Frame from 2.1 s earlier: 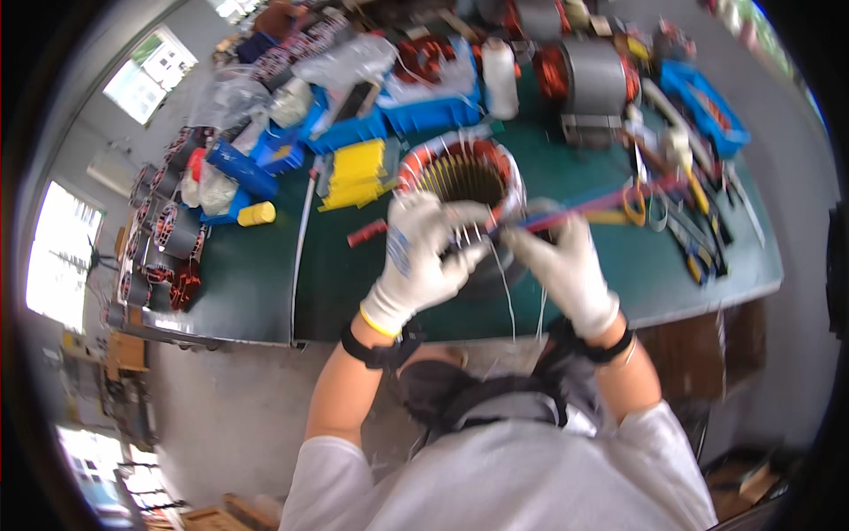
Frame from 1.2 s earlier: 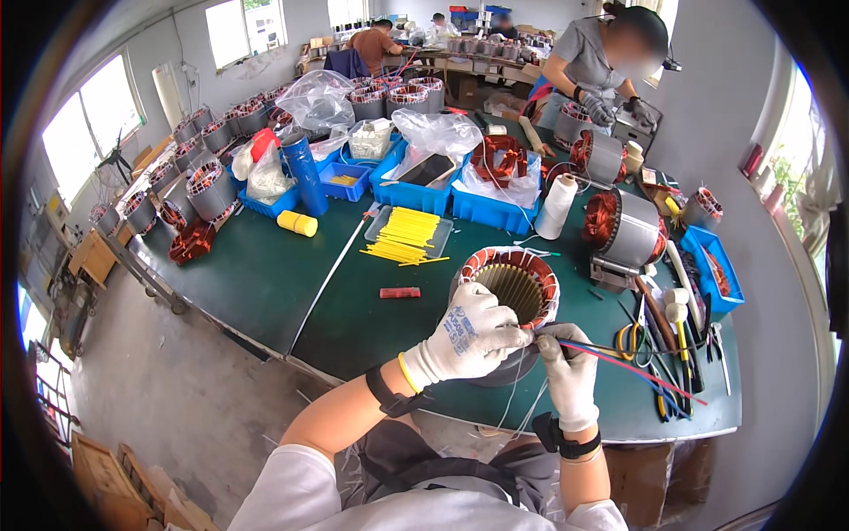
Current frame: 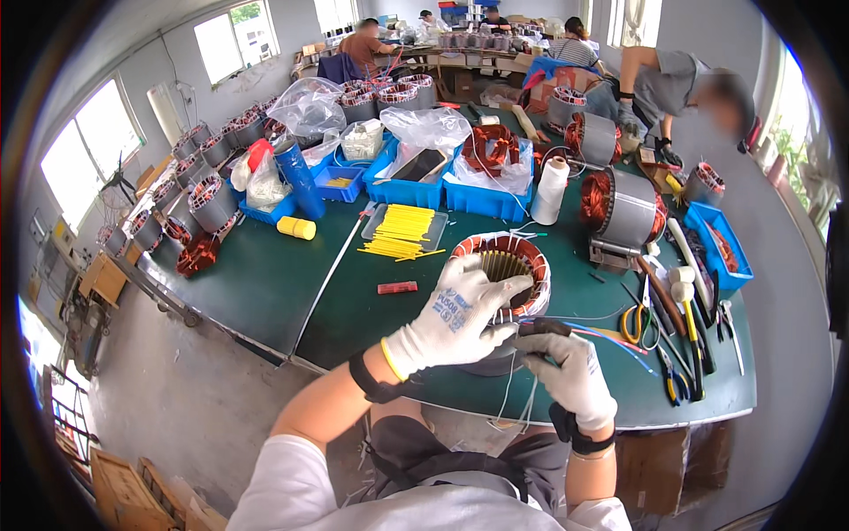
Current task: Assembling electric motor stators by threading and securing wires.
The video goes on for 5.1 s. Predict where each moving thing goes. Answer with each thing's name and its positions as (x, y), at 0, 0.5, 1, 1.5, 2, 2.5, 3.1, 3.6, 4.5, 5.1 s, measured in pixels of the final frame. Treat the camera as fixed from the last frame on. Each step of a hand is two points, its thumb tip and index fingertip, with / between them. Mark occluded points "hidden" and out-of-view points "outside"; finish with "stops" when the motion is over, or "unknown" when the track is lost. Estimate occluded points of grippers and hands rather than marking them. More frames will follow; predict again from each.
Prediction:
white lacing cord: (511, 388) (512, 379) (514, 359) (566, 372) (522, 399) (517, 393) (510, 379) (506, 389) (514, 400) (514, 367)
left hand: (508, 323)/(530, 280) (503, 326)/(513, 270) (502, 321)/(523, 265) (509, 328)/(523, 280) (503, 328)/(512, 318) (508, 331)/(518, 323) (505, 324)/(515, 285) (504, 326)/(521, 320) (492, 329)/(501, 312) (507, 317)/(529, 298)
right hand: (529, 361)/(517, 345) (545, 341)/(535, 321) (561, 359)/(557, 357) (616, 461)/(616, 449) (577, 464)/(578, 458) (544, 329)/(542, 314) (534, 288)/(535, 290) (503, 273)/(513, 272) (510, 350)/(498, 348) (526, 400)/(521, 395)

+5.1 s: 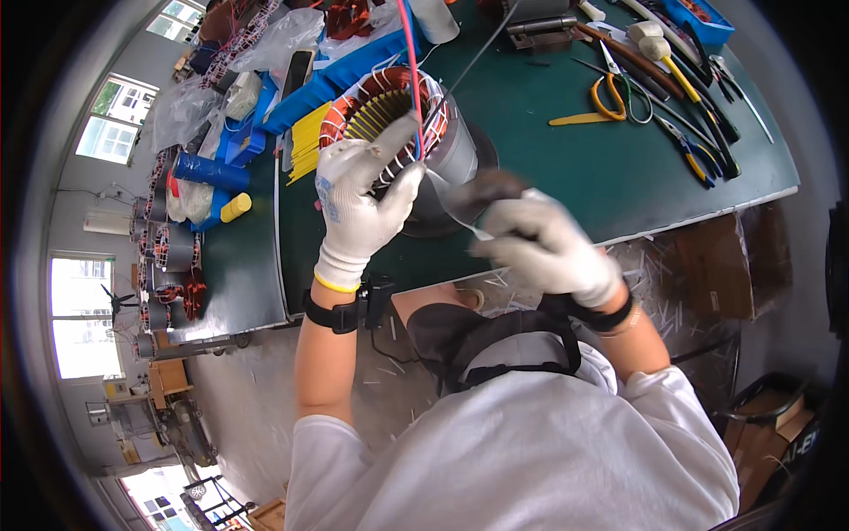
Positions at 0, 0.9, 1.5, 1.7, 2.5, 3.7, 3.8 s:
white lacing cord: (458, 215) (464, 225) (466, 223) (466, 221) (538, 179) (441, 255) (455, 278)
left hand: (418, 162)/(423, 126) (418, 171)/(400, 122) (424, 165)/(417, 146) (424, 169)/(416, 149) (432, 175)/(421, 160) (433, 171)/(453, 135) (424, 169)/(445, 141)
right hand: (494, 249)/(487, 246) (461, 169)/(452, 159) (500, 193)/(484, 183) (498, 194)/(490, 183) (661, 220)/(652, 218) (434, 152)/(411, 184) (466, 194)/(447, 215)

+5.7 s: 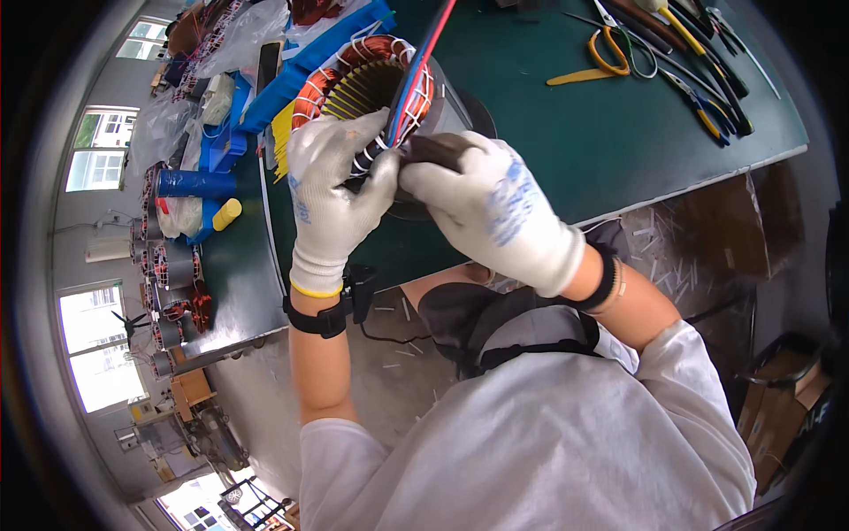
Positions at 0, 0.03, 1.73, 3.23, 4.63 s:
white lacing cord: hidden hidden (564, 128) (442, 184) (466, 200)
left hand: (384, 150)/(386, 118) (384, 150)/(386, 118) (401, 153)/(378, 104) (401, 158)/(397, 125) (376, 175)/(365, 149)
right hand: (431, 186)/(412, 179) (436, 189)/(414, 182) (747, 183)/(733, 137) (469, 242)/(457, 252) (450, 166)/(422, 154)

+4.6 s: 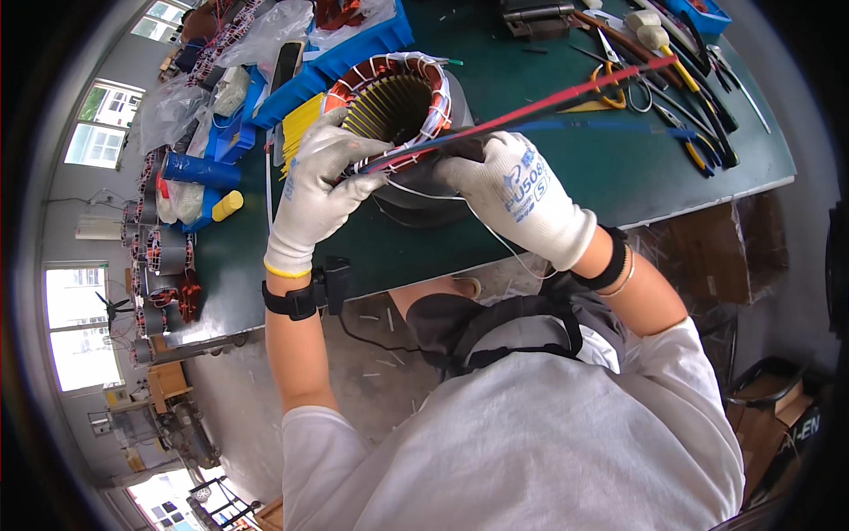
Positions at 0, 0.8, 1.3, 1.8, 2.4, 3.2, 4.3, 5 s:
white lacing cord: (471, 212) (471, 201) (574, 135) (573, 196) (454, 189) (492, 237) (537, 186) (537, 186)
short black insulating sleeve: (535, 50) (535, 50) (535, 50) (535, 50) (535, 50) (535, 50) (536, 51) (511, 104)
left hand: (393, 181)/(383, 156) (382, 161)/(373, 128) (383, 178)/(424, 114) (367, 177)/(405, 144) (373, 182)/(411, 154) (370, 186)/(393, 156) (411, 178)/(411, 128) (437, 164)/(429, 118)
right hand: (460, 181)/(436, 167) (537, 95)/(520, 65) (730, 176)/(729, 146) (740, 218)/(736, 199) (456, 222)/(432, 213) (494, 197)/(474, 211) (551, 50)/(550, 45) (537, 103)/(536, 77)

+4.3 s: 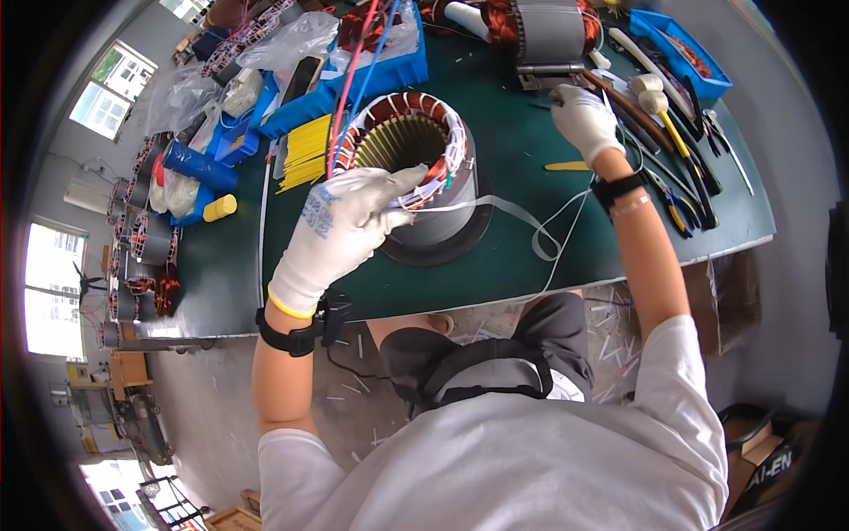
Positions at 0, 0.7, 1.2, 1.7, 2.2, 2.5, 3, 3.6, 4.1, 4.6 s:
white lacing cord: (533, 226) (533, 226) (533, 226) (533, 226) (533, 226) (533, 226) (533, 226) (533, 226) (435, 237) (476, 267)
short black insulating sleeve: (541, 106) (513, 162) (504, 148) (477, 127) (473, 127) (470, 160) (423, 179) (464, 160) (451, 185) hidden
left hand: (412, 218)/(420, 170) (438, 208)/(438, 164) (455, 194)/(445, 156) (447, 193)/(443, 160) (450, 189)/(446, 161) (432, 212)/(426, 178) (397, 217)/(415, 194) (379, 221)/(382, 197) (383, 215)/(395, 195) (390, 221)/(392, 207)
right hand: (555, 106)/(555, 101) (539, 163)/(541, 139) (506, 160)/(516, 140) (481, 129)/(503, 145) (480, 131)/(505, 160) (485, 134)/(487, 124) (427, 190)/(432, 158) (483, 184)/(482, 157) (458, 233)/(448, 223) (440, 195)/(403, 152)

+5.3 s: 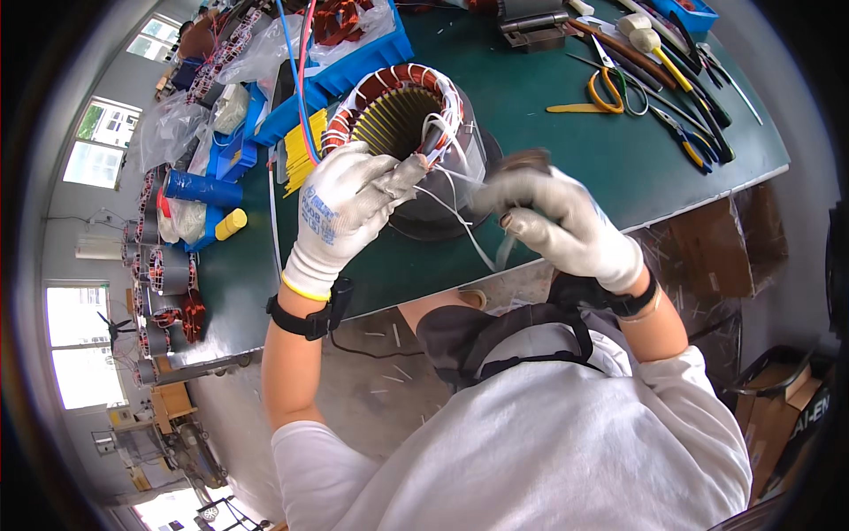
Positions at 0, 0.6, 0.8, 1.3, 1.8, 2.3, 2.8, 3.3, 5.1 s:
white lacing cord: (460, 212) (528, 182) (567, 208) (464, 184) (507, 253) (499, 244) (495, 249) (507, 222) (544, 233)
left hand: (398, 207)/(396, 179) (407, 207)/(401, 175) (404, 205)/(401, 177) (406, 205)/(399, 177) (404, 200)/(428, 170) (421, 174)/(416, 147) (419, 175)/(405, 167) (411, 179)/(408, 159) (447, 180)/(415, 165)
right hand: (509, 219)/(484, 184) (710, 218)/(697, 197) (710, 254)/(702, 241) (471, 214)/(466, 190) (454, 208)/(435, 215) (468, 182)/(445, 200) (460, 204)/(441, 222) (481, 185)/(461, 200) (458, 167)/(440, 145)

